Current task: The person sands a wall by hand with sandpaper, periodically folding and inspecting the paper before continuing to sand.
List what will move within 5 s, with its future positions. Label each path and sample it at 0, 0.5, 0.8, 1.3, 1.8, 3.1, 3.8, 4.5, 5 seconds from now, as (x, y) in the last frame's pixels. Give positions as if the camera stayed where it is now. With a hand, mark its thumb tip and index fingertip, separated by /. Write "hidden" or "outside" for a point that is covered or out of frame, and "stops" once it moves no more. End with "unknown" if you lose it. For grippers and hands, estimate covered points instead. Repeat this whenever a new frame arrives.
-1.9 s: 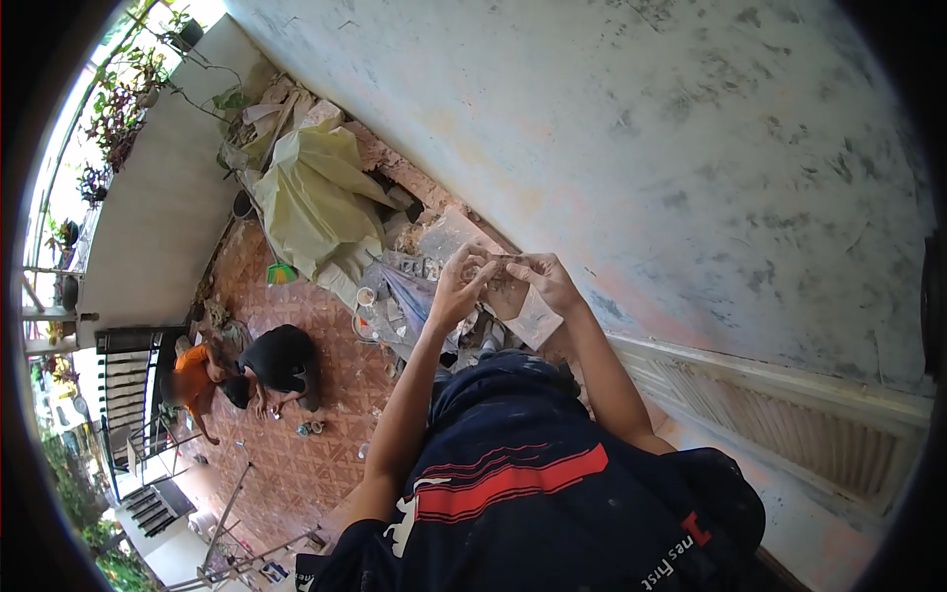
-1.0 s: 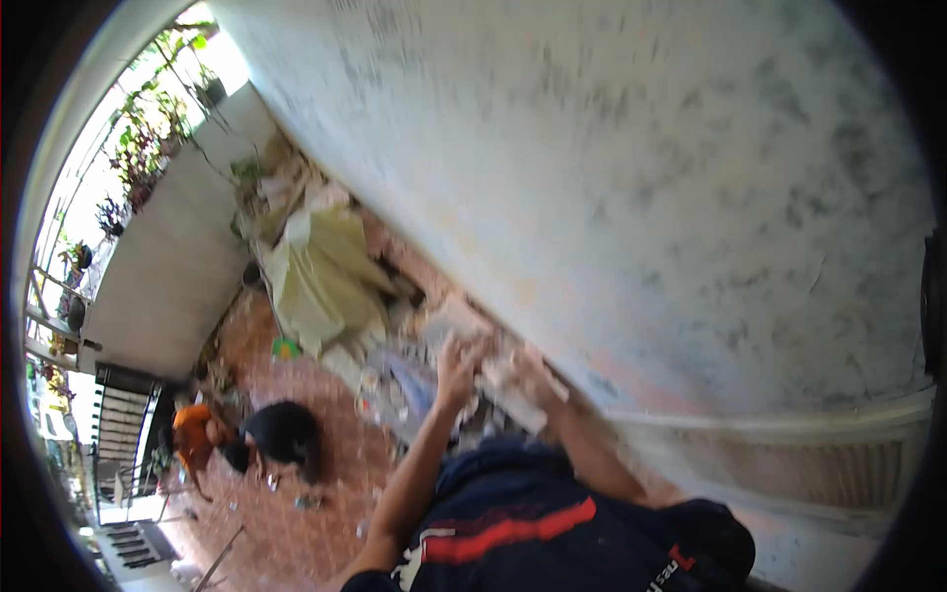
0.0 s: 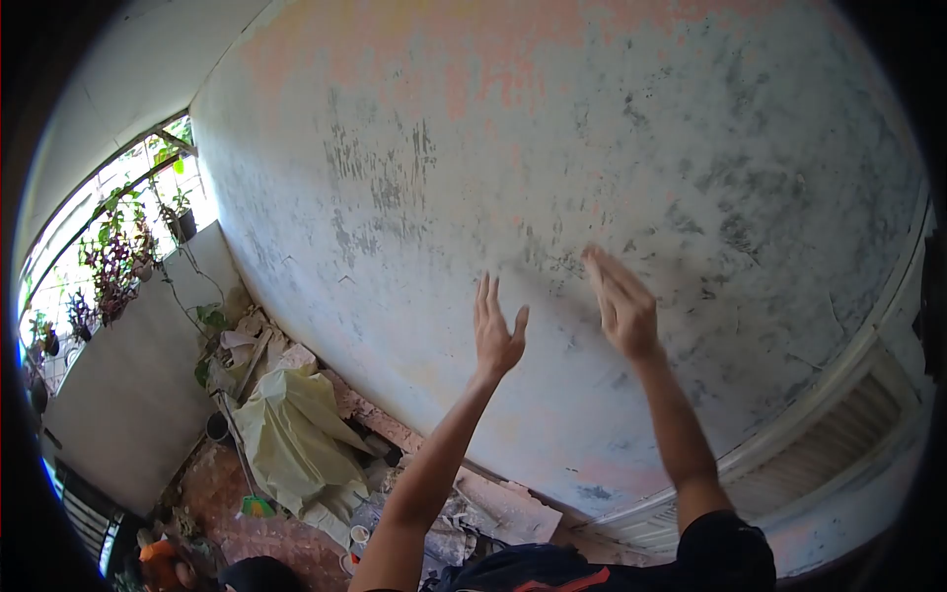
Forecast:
folded brown sandpaper: (592, 259) (531, 71) (508, 89) (494, 93) (506, 86) (503, 95) (523, 41) (530, 52) (527, 72)
left hand: (522, 308)/(494, 277) (548, 228)/(518, 193) stops
right hand: (601, 278)/(592, 258) (536, 88)/(526, 69) (513, 120)/(503, 94) (509, 104)/(489, 95) (516, 98)/(504, 92) (518, 105)/(501, 95) (532, 64)/(518, 58) (539, 89)/(525, 76) (546, 79)/(533, 72)

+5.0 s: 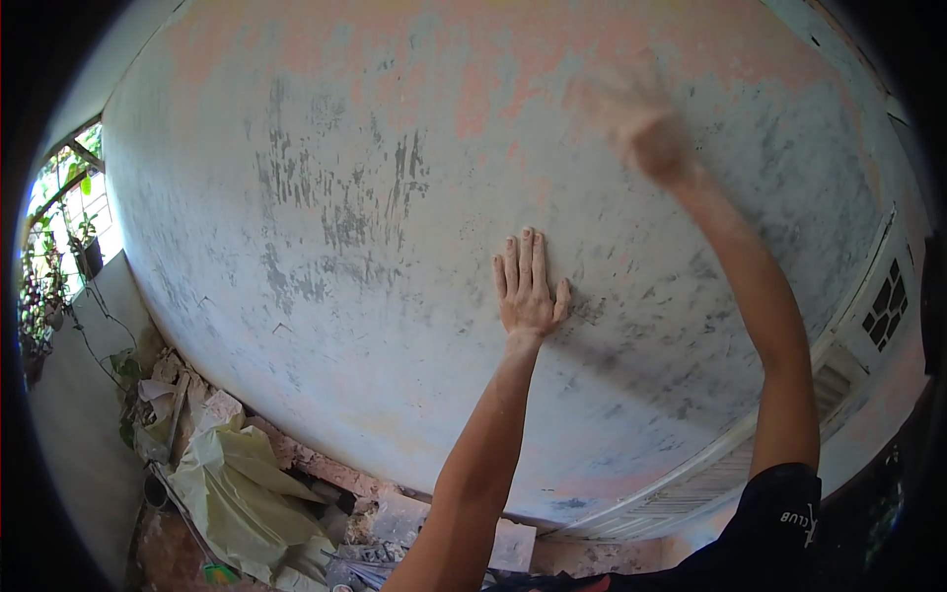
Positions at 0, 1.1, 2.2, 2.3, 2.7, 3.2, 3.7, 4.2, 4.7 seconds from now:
folded brown sandpaper: (580, 96) (590, 104) (603, 566) (600, 562) (587, 543) (562, 540) (534, 509) (602, 259) (520, 269)
left hand: (560, 281)/(533, 235) (560, 279)/(533, 233) (479, 499)/(462, 483) (471, 500)/(463, 511) (469, 536)/(458, 535) (430, 566)/(430, 577) (410, 569)/(412, 579) (426, 320)/(394, 294) (461, 204)/(436, 161)
right hand: (603, 110)/(587, 97) (601, 141)/(582, 125) (596, 561)/(601, 567) (600, 574)/(606, 580) (579, 540)/(578, 546) (554, 540)/(557, 540) (532, 510)/(524, 505) (603, 288)/(600, 263) (527, 296)/(520, 285)

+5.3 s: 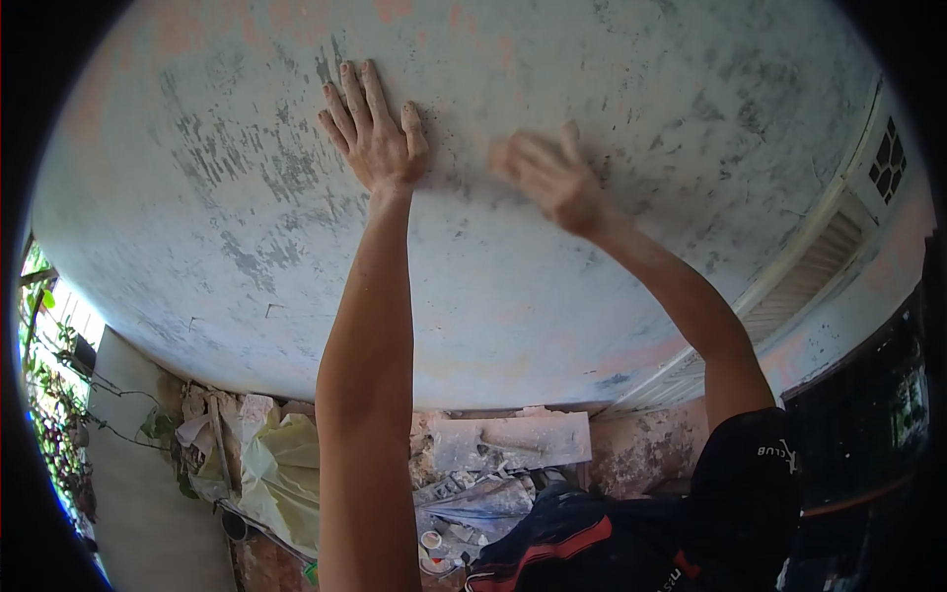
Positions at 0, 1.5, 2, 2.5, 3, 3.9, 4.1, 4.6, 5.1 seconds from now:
folded brown sandpaper: (505, 155) (498, 122) (500, 155) (524, 96) (617, 90) (594, 148) (617, 80) (676, 93) (683, 96)
right hand: (525, 176)/(507, 166) (513, 151)/(507, 141) (522, 169)/(515, 159) (528, 139)/(518, 128) (637, 114)/(630, 104) (618, 158)/(606, 149) (625, 117)/(617, 105) (692, 105)/(682, 93) (694, 119)/(689, 104)

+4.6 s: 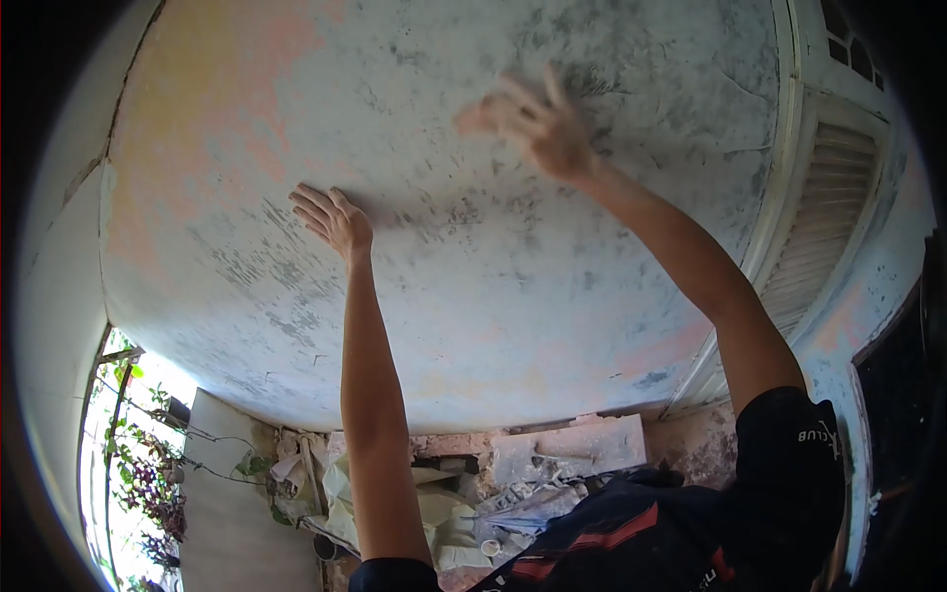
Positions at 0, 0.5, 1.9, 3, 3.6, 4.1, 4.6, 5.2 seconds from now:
folded brown sandpaper: (473, 118) (489, 114) (482, 119) (460, 151) (440, 164) (394, 122) (410, 148) (375, 162)
left hand: (330, 189)/(296, 186) (345, 206)/(315, 202) (369, 192)/(337, 172) (367, 195)/(336, 174) unknown
right hand: (499, 117)/(480, 115) (513, 125)/(500, 115) (500, 136)/(499, 126) (476, 159)/(472, 149) (456, 167)/(451, 155) (421, 134)/(414, 126) (428, 153)/(421, 143) (394, 148)/(384, 146)

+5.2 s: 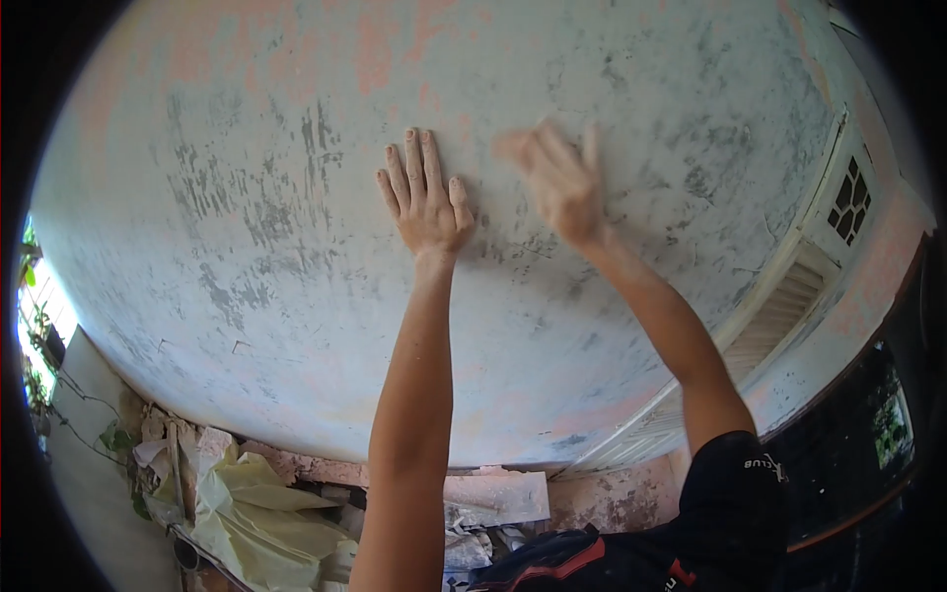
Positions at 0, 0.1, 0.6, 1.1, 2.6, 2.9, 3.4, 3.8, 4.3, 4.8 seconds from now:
folded brown sandpaper: (512, 145) (502, 147) (453, 127) (463, 198) (548, 486) (557, 487) (553, 497) (539, 513) (530, 526) (466, 579)
left hand: (454, 178)/(429, 134) (447, 175)/(417, 134) (418, 183)/(385, 146) (374, 313)/(356, 276) (548, 481)/(536, 470) (555, 478)/(546, 470) (539, 488)/(531, 482) (515, 511)/(512, 507) (507, 531)/(495, 523) (453, 574)/(441, 566)
right hand: (547, 145)/(536, 135) (532, 159)/(519, 148) (482, 143)/(473, 121) (489, 197)/(466, 188) (555, 480)/(536, 462) (557, 470)/(553, 470) (532, 480)/(524, 493) (514, 503)/(509, 516) (509, 526)/(510, 533) (460, 564)/(439, 574)

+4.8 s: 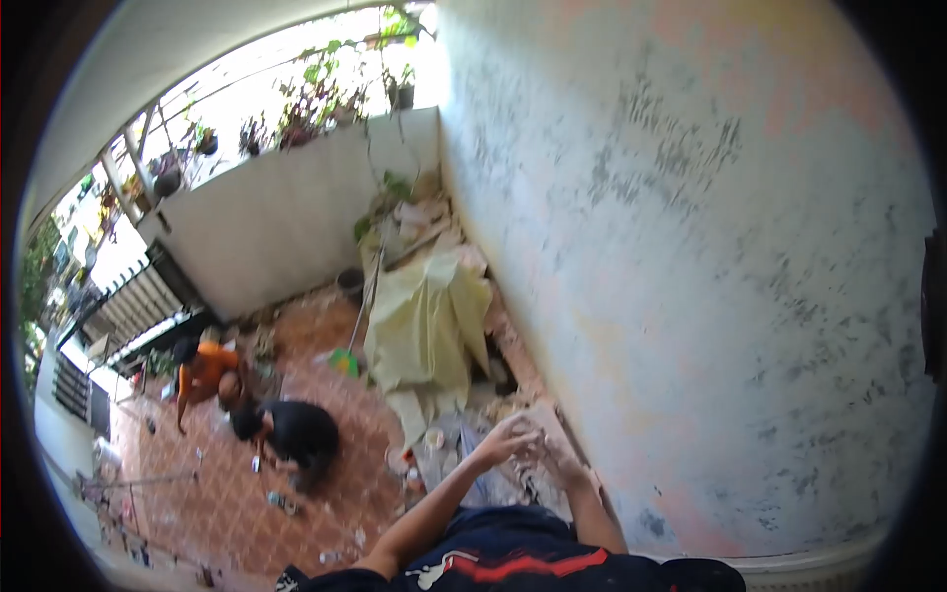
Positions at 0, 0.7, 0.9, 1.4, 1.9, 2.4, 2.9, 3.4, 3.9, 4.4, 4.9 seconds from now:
folded brown sandpaper: (531, 450) (517, 435) (530, 434) (555, 444) (590, 451) (870, 409) hidden hidden hidden hidden hidden
left hand: (536, 434)/(536, 425) (509, 421)/(503, 417) (516, 423)/(507, 417) (543, 430)/(536, 426) (573, 439)/(563, 433) (793, 264)/(799, 215) (812, 216)/(814, 172) unknown
right hand: (547, 437)/(524, 429) (514, 427)/(512, 418) (523, 429)/(522, 418) (554, 435)/(555, 423) (585, 445)/(585, 440) (867, 413)/(876, 403) unknown

